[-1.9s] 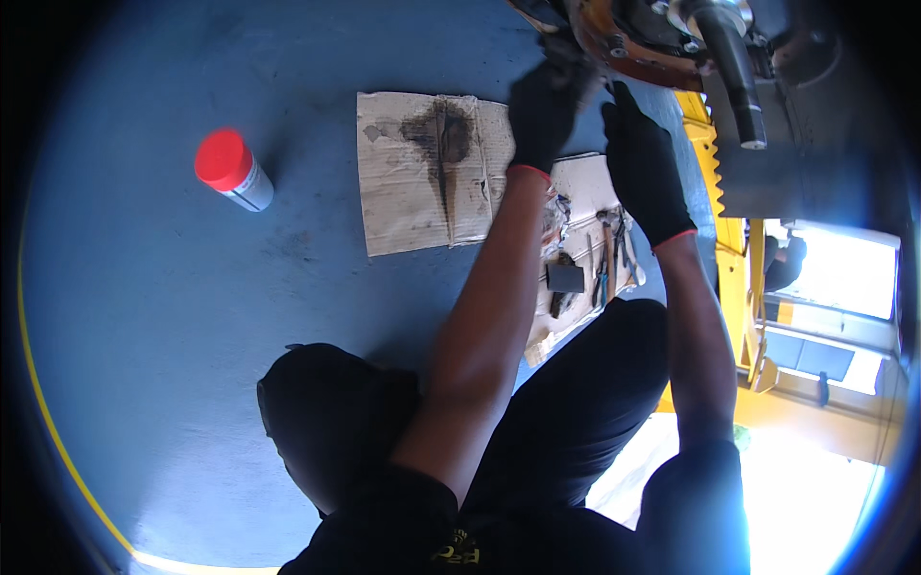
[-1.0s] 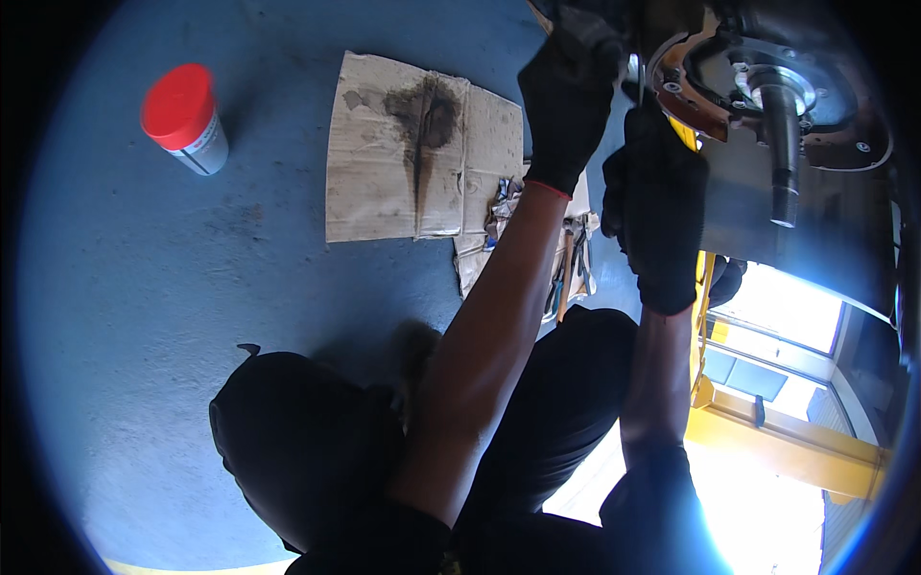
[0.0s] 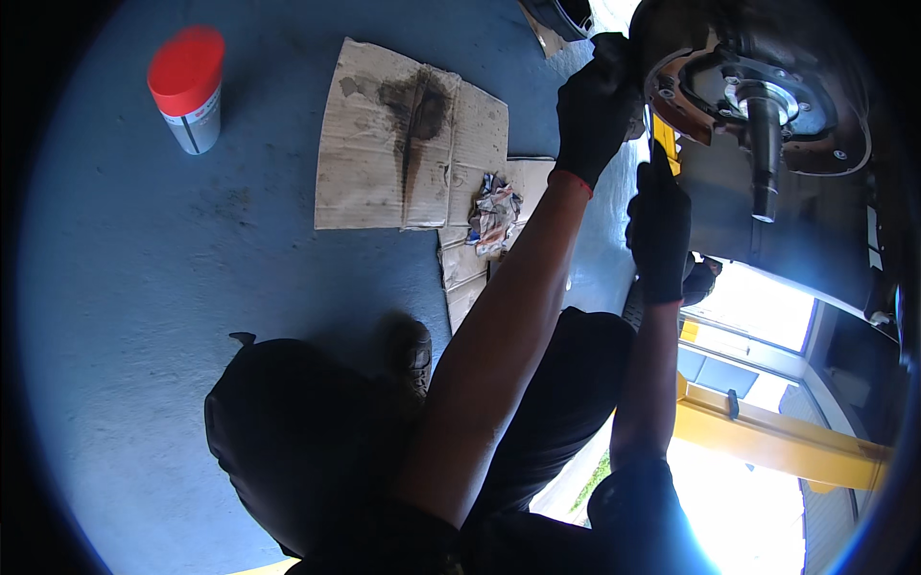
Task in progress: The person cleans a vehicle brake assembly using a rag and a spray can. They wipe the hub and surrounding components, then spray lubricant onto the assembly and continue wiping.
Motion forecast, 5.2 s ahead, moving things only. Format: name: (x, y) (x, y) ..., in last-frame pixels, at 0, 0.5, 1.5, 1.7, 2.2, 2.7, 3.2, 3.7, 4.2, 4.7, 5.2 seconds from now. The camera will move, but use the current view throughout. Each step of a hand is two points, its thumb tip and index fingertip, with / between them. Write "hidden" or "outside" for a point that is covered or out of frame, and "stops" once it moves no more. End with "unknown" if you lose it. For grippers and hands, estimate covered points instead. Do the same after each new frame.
dirty grey rag: (622, 69) (635, 81) (634, 97) (648, 105) (707, 133) (724, 139) (623, 147) (645, 112) (665, 122) (621, 86) (638, 100)
blue-handled screwdriver: (652, 137) (665, 144) (632, 131) (644, 140) (702, 174) (713, 170) (635, 163) (659, 195) (689, 165) (656, 145) (661, 158)
left hand: (644, 77)/(635, 69) (656, 101)/(645, 77) (628, 85)/(630, 98) (636, 100)/(632, 116) (698, 127)/(687, 147) (713, 131)/(700, 155) (624, 139)/(615, 151) (620, 126)/(634, 115) (663, 110)/(666, 117) (623, 80)/(605, 90) (638, 87)/(634, 106)
right hand: (642, 175)/(648, 141) (649, 167)/(651, 143) (629, 154)/(634, 129) (636, 154)/(641, 136) (690, 182)/(693, 180) (695, 182)/(699, 177) (622, 182)/(619, 180) (655, 215)/(650, 190) (671, 188)/(672, 168) (652, 156)/(652, 140) (661, 166)/(654, 158)

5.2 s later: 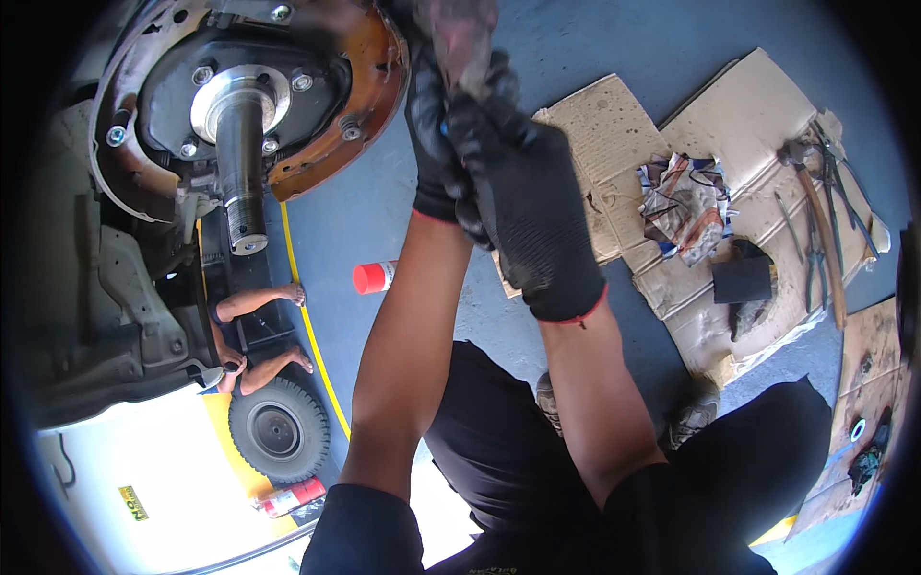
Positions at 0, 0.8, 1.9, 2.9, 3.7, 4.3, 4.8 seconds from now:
dirty grey rag: (458, 40) (441, 82) (436, 60) hidden (446, 73) (427, 91) (446, 123)
blue-handled screwdriver: (448, 103) (432, 155) (427, 106) (378, 49) (433, 148) (409, 173) (573, 135)
left hand: (421, 64)/(467, 46) (406, 110)/(433, 93) (389, 95)/(435, 67) (406, 49)/(450, 24) (421, 102)/(453, 84) (388, 125)/(417, 115) (416, 167)/(410, 128)
right hand: (454, 110)/(437, 129) (453, 155)/(437, 168) (438, 129)/(423, 138) (412, 71)/(404, 99) (440, 158)/(436, 173) (409, 174)/(408, 200) (583, 154)/(563, 151)

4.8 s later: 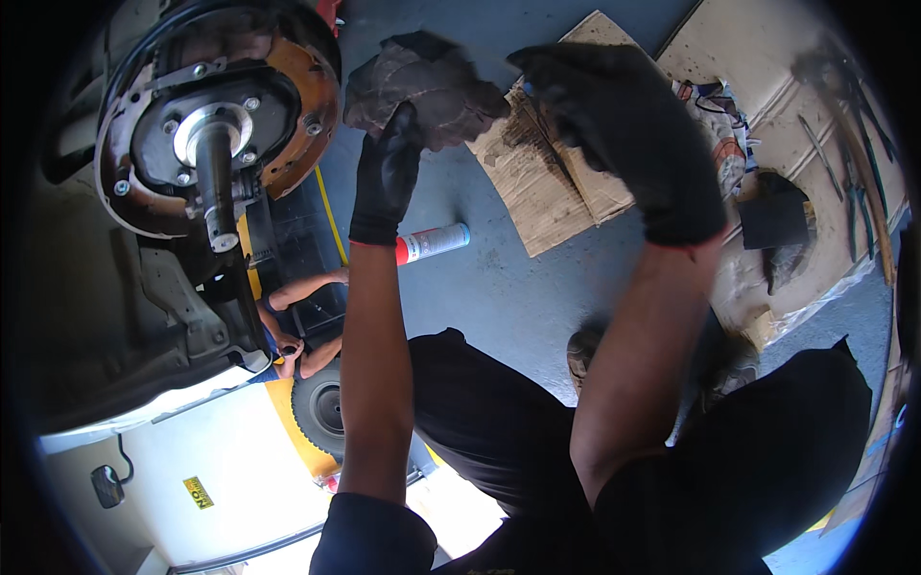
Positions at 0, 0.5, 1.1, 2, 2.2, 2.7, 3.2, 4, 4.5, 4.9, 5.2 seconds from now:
dirty grey rag: (426, 89) (406, 77) (399, 58) (398, 57) (395, 70) (406, 91) (396, 63) (413, 48) (468, 50) (478, 61) (459, 109)
blue-handled screwdriver: (515, 72) (439, 69) (378, 108) (382, 114) (368, 128) (447, 98) (386, 111) (411, 103) (411, 91) (432, 143) (413, 129)
left hand: (404, 136)/(392, 102) (388, 106)/(386, 73) (370, 112)/(378, 87) (379, 100)/(375, 75) (373, 114)/(374, 91) (375, 100)/(369, 78) (364, 108)/(353, 84) (382, 81)/(387, 50) (416, 76)/(410, 68) (421, 89)/(429, 82) (429, 105)/(418, 99)
right hand: (527, 88)/(513, 91) (471, 124)/(449, 87) (398, 134)/(397, 118) (383, 136)/(377, 117) (366, 153)/(362, 130) (485, 144)/(462, 110) (413, 153)/(403, 126) (409, 115)/(401, 108) (416, 107)/(413, 85) (428, 155)/(432, 130) (444, 170)/(427, 141)

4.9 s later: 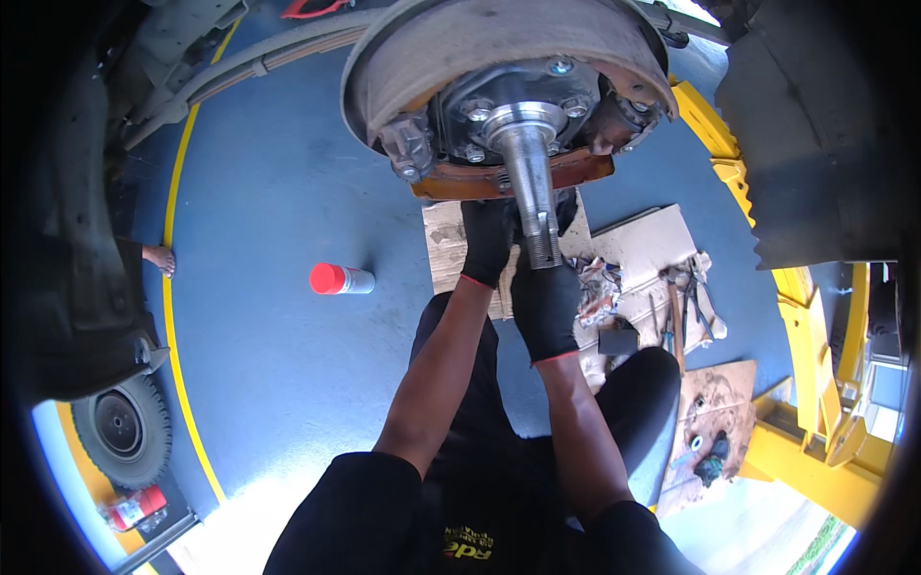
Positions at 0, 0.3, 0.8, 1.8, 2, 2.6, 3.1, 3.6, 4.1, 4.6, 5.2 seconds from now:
dirty grey rag: (558, 213) (510, 221) (465, 223) (386, 190) (332, 158) (340, 159) (348, 164) (363, 181) (341, 157) (357, 174) (336, 125)
blue-handled screwdriver: (521, 247) (493, 219) (477, 222) (418, 214) (355, 185) (364, 185) (367, 196) (405, 204) (362, 195) (376, 197) (347, 189)
left hand: (505, 193)/(503, 188) (484, 198)/(479, 187) (449, 192)/(448, 184) (374, 173)/(373, 168) (337, 141)/(323, 129) (335, 151)/(322, 142) (357, 156)/(332, 158) (358, 158)/(342, 160) (343, 134)/(331, 118) (351, 162)/(349, 146) (340, 125)/(334, 117)
right hand: (517, 254)/(522, 238) (504, 264)/(502, 237) (486, 252)/(483, 224) (413, 249)/(413, 218) (355, 237)/(351, 193) (350, 242)/(363, 171) (361, 242)/(369, 178) (406, 272)/(413, 215) (353, 226)/(347, 205) (367, 233)/(366, 183) (347, 216)/(343, 187)

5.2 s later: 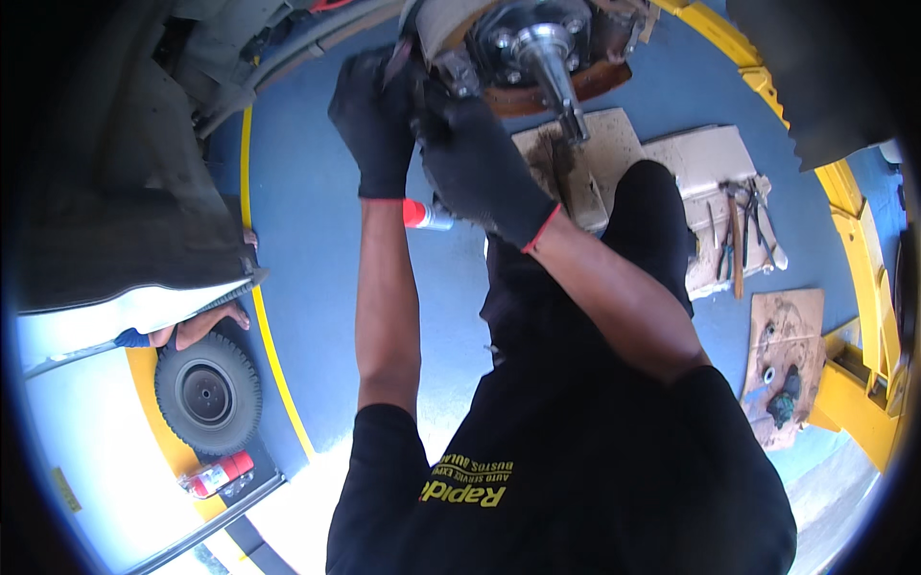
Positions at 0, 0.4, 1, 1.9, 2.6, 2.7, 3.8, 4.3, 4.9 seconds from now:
dirty grey rag: (403, 69) (419, 95) (393, 32) hidden hidden hidden (674, 6) outside (703, 139)
blue-handled screwdriver: (422, 109) (432, 132) (430, 95) (679, 33) (666, 28) (693, 35) (684, 45) (693, 77) (740, 192)
left hand: (406, 68)/(400, 64) (413, 90)/(410, 79) (399, 28)/(393, 4) outside outside outside (673, 3)/outside outside (699, 121)/(705, 109)
right hand: (425, 127)/(417, 109) (427, 125)/(420, 119) (432, 64)/(417, 99) (698, 28)/(685, 22) (662, 5)/(667, 15) (684, 13)/(689, 23) (718, 68)/(723, 69) (679, 50)/(668, 58) (740, 219)/(734, 194)

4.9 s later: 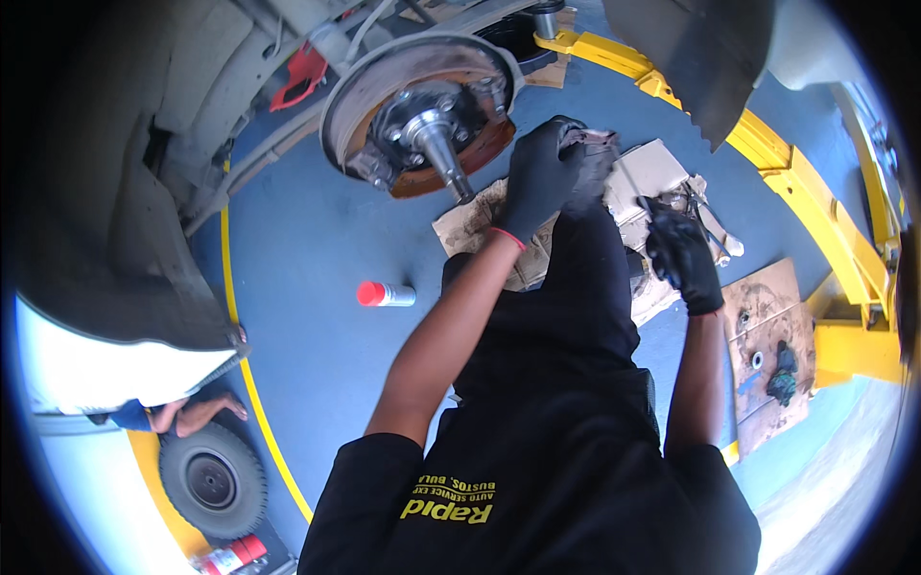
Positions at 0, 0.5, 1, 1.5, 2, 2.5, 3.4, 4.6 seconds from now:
blue-handled screwdriver: (639, 196) (664, 256) (665, 269) (665, 269) (665, 269) (665, 269) hidden hidden
white and blue spray can: (397, 295) (397, 295) (390, 294) (382, 292) (482, 318) (540, 236) (516, 139) (424, 174)
red spray can cap: (370, 293) (370, 293) (371, 289) (352, 325) (397, 337) (484, 345) (485, 322) (452, 348)
left hand: (581, 146)/(585, 134) (528, 235)/(517, 215) (383, 277)/(355, 271) (361, 310)/(342, 311) (382, 326)/(392, 311) (485, 315)/(487, 276) (466, 281)/(490, 270) (467, 335)/(444, 318)
right hand: (649, 220)/(641, 200) (672, 239)/(676, 236) (638, 213)/(640, 199) (436, 327)/(412, 291) (447, 359)/(424, 297) (497, 244)/(503, 183) (468, 110)/(491, 60) (360, 162)/(342, 109)

